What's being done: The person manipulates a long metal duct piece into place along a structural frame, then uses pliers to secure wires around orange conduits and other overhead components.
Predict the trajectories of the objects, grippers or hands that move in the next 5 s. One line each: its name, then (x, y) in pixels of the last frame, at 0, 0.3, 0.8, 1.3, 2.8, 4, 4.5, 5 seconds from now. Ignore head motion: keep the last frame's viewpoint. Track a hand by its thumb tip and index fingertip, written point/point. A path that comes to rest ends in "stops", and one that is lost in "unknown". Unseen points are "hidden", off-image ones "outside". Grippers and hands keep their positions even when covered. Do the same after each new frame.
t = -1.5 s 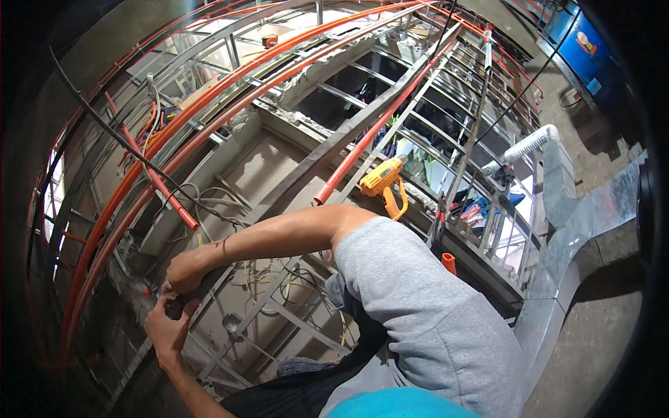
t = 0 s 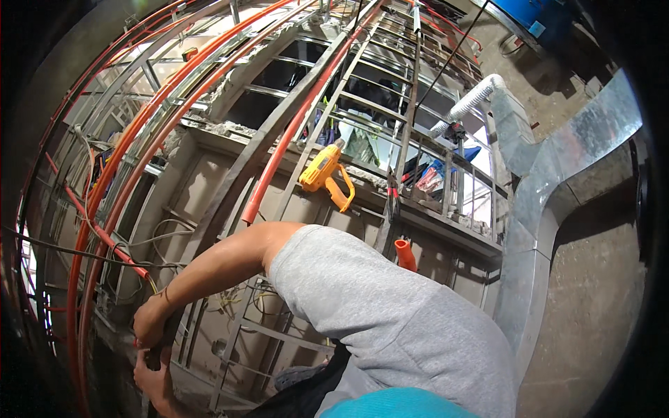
left hand: (165, 350)/(147, 349) (164, 350)/(148, 349) (163, 351)/(148, 349) (168, 350)/(145, 339) (120, 237)/(118, 192) (126, 301)/(114, 280) (141, 351)/(130, 346) (158, 362)/(142, 351)
right hand: (148, 346)/(152, 340) (148, 345)/(152, 339) (147, 347)/(150, 337) (149, 341)/(146, 328) (147, 351)/(147, 343) (149, 354)/(146, 349) stops

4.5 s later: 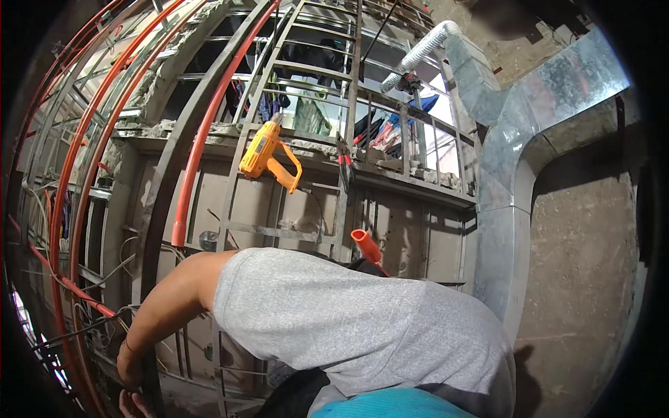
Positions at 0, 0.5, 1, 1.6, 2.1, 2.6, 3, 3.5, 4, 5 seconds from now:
left hand: (134, 395)/(125, 390) (154, 394)/(138, 387) (159, 396)/(144, 391) (154, 387)/(138, 382) (160, 390)/(144, 388) (161, 391)/(147, 391) (158, 390)/(143, 384) (159, 395)/(145, 393) (155, 408)/(161, 417) (155, 383)/(141, 384)
right hand: (147, 385)/(143, 381) (145, 387)/(141, 383) (148, 381)/(141, 384) (156, 389)/(148, 378) (145, 376)/(142, 373) (153, 385)/(149, 379) (142, 371)/(140, 366) (142, 371)/(140, 367) (147, 378)/(142, 374) (136, 367)/(133, 363)

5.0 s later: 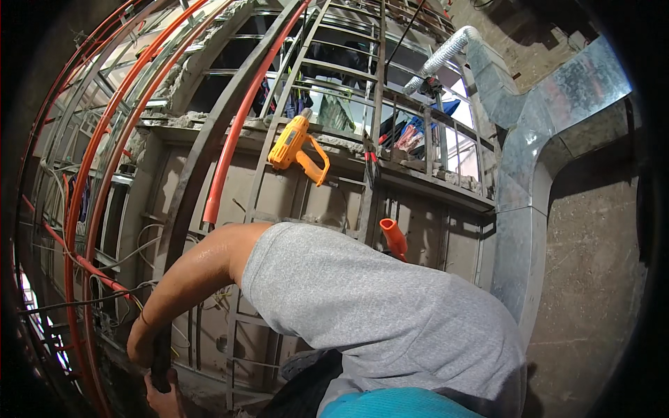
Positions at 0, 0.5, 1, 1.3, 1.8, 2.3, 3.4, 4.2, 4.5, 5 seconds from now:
left hand: (167, 371)/(152, 372) (169, 388)/(147, 384) (178, 372)/(160, 375) (182, 372)/(161, 374) (183, 368)/(162, 373) (182, 372)/(162, 376) (180, 374)/(161, 375) (178, 378)/(160, 377) (179, 387)/(164, 383) (177, 378)/(167, 380)
right hand: (149, 356)/(146, 352) (154, 370)/(152, 367) (164, 360)/(165, 354) (159, 358)/(164, 352) (157, 357)/(162, 351) (155, 363)/(155, 355) outside outside (165, 417)/(162, 399) (169, 394)/(159, 393)

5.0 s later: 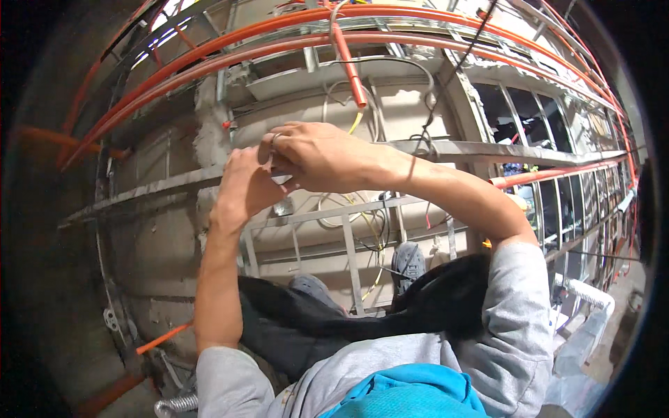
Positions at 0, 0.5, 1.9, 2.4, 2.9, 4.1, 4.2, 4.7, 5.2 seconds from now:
left hand: (297, 178)/(285, 165) (294, 179)/(280, 161) (312, 187)/(282, 159) (306, 186)/(280, 158) (307, 183)/(283, 158) (306, 184)/(279, 156) (306, 183)/(279, 155) (304, 190)/(270, 165) (303, 186)/(275, 160)
right hand: (283, 177)/(276, 161) (285, 181)/(295, 169) (324, 235)/(330, 229) (323, 249)/(327, 234) (427, 308)/(399, 269) outside outside outside outside

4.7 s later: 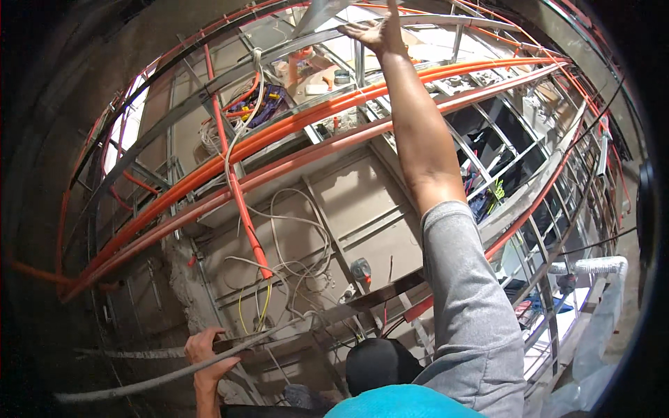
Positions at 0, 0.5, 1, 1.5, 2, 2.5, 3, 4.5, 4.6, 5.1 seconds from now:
long galvanized metal duct piece: (319, 14) (303, 59) (296, 115) (301, 226) (308, 283) (321, 252) (338, 303) (277, 379) (279, 372) (304, 380)
left hand: (250, 354)/(221, 337) (248, 351)/(222, 335) (238, 365)/(227, 318) (312, 370)/(332, 339) (352, 416)/(334, 378) outside outside outside outside outside
right hand: outside/(360, 7) (314, 54)/(317, 54) (318, 118)/(308, 117) (329, 290)/(318, 263) (358, 210)/(342, 205) (336, 164)/(326, 161) (383, 263)/(366, 242) (340, 411)/(325, 377) (305, 411)/(301, 378) outside

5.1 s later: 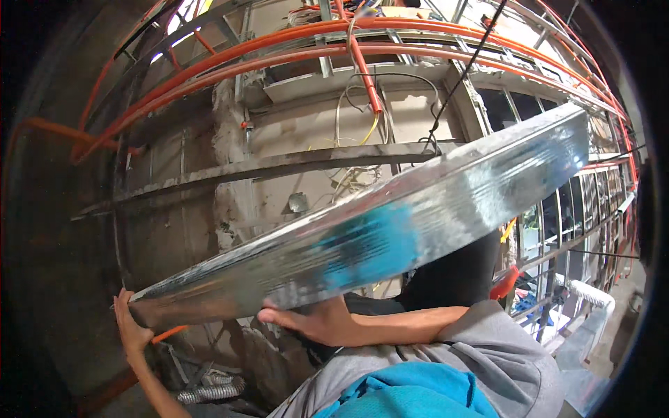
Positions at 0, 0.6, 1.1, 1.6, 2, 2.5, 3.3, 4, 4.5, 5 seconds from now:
long galvanized metal duct piece: (371, 232) (334, 222) (206, 169) (195, 184) (199, 187) (215, 173) (227, 150) (223, 179) (223, 180) (218, 170)
left hand: (152, 320)/(130, 291) (168, 357)/(143, 335) (159, 375)/(129, 353) (141, 396)/(105, 361) (137, 400)/(99, 361) (193, 330)/(153, 308) (223, 319)/(184, 302) (226, 317)/(184, 302) (227, 316)/(184, 302) (206, 319)/(169, 299)
right hand: (269, 310)/(271, 293) (221, 349)/(210, 327) (179, 279)/(187, 263) (194, 194)/(196, 201) (202, 185)/(201, 193) (216, 187)/(218, 197) (234, 174)/(254, 167) (267, 127)/(265, 116) (279, 118)/(276, 112) (268, 134)/(276, 124)

